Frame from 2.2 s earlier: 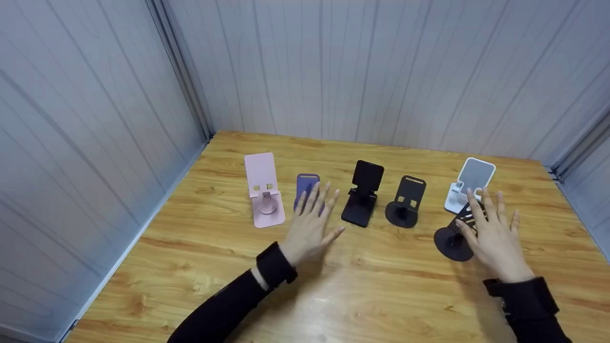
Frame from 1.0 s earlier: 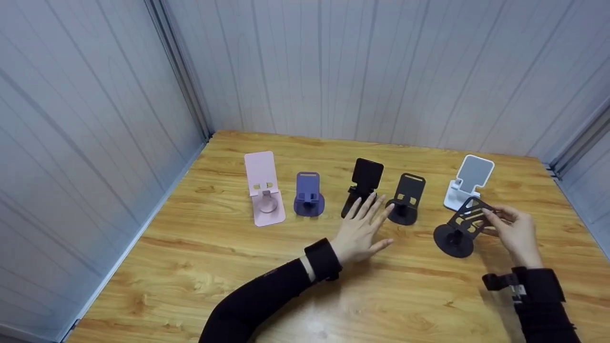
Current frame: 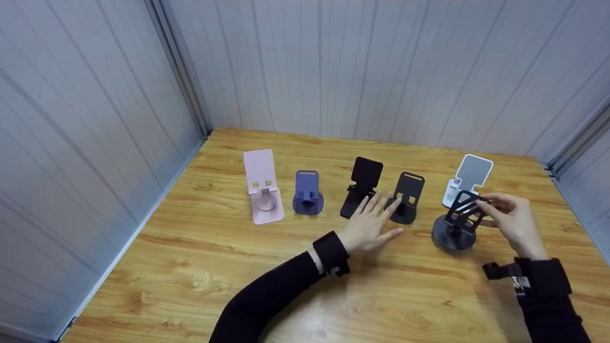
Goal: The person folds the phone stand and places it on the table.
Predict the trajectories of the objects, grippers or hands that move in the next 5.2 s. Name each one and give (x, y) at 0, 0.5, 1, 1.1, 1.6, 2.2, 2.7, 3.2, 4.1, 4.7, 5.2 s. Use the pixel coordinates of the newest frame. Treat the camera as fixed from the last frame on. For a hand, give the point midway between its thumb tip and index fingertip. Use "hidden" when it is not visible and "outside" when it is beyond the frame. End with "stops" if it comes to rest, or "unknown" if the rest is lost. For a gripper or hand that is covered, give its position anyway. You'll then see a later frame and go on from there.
black round-base phone stand with diagonal slots: (459, 222) (444, 213) (426, 207) (423, 206) (414, 206) (409, 198) (405, 198) (399, 196) (400, 201) (396, 196) (397, 196)
left hand: (398, 212) (401, 202) (397, 201) (397, 203) (394, 208) (388, 198) (382, 191) stops
right hand: (472, 200) (460, 190) (443, 184) (440, 184) (431, 185) (424, 191) (420, 195) (410, 199) (409, 204) (415, 191) (407, 194)

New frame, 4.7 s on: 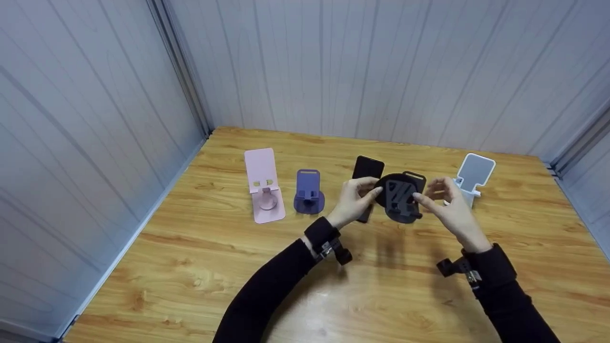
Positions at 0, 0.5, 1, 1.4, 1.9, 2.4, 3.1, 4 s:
black round-base phone stand with diagonal slots: (397, 195) (398, 196) (397, 200) (396, 201) (395, 203) (394, 206) (394, 208) (401, 211)
left hand: (381, 186) (382, 187) (381, 193) (381, 193) (385, 201) (384, 204) (383, 206) (387, 190)
right hand: (416, 191) (409, 193) (405, 199) (404, 198) (401, 202) (399, 207) (398, 209) (409, 206)

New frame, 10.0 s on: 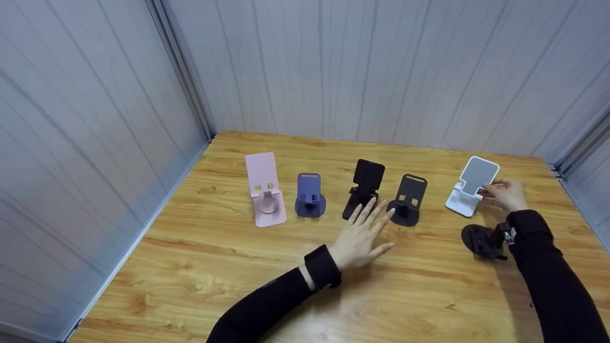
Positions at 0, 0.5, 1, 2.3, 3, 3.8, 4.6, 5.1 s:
white phone stand with gray pad: (470, 186) (470, 186) hidden (419, 190) (404, 202) (408, 204) (409, 207) (406, 209)

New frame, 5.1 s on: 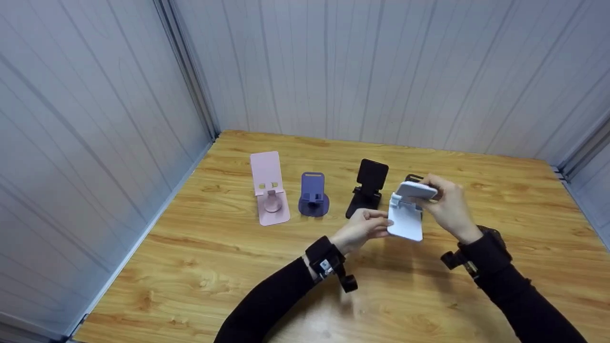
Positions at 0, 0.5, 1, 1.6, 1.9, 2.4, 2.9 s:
left hand: (390, 218) (382, 202) (386, 208) (386, 212) (387, 215) stops
right hand: (411, 194) (403, 201) (412, 194) (411, 206) (408, 211) (411, 214) (417, 213)

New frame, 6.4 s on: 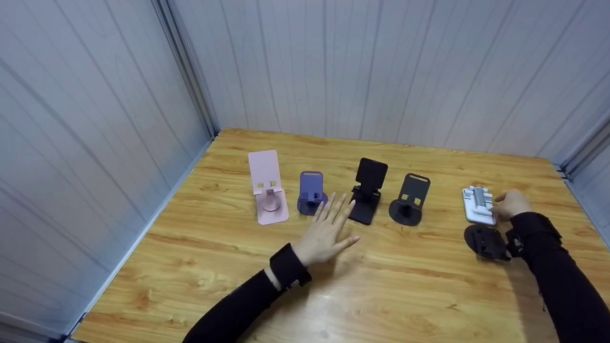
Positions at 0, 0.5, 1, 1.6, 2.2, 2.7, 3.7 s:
left hand: (353, 217) (354, 216) (356, 210) (363, 207) (374, 209) (386, 206) (385, 206)

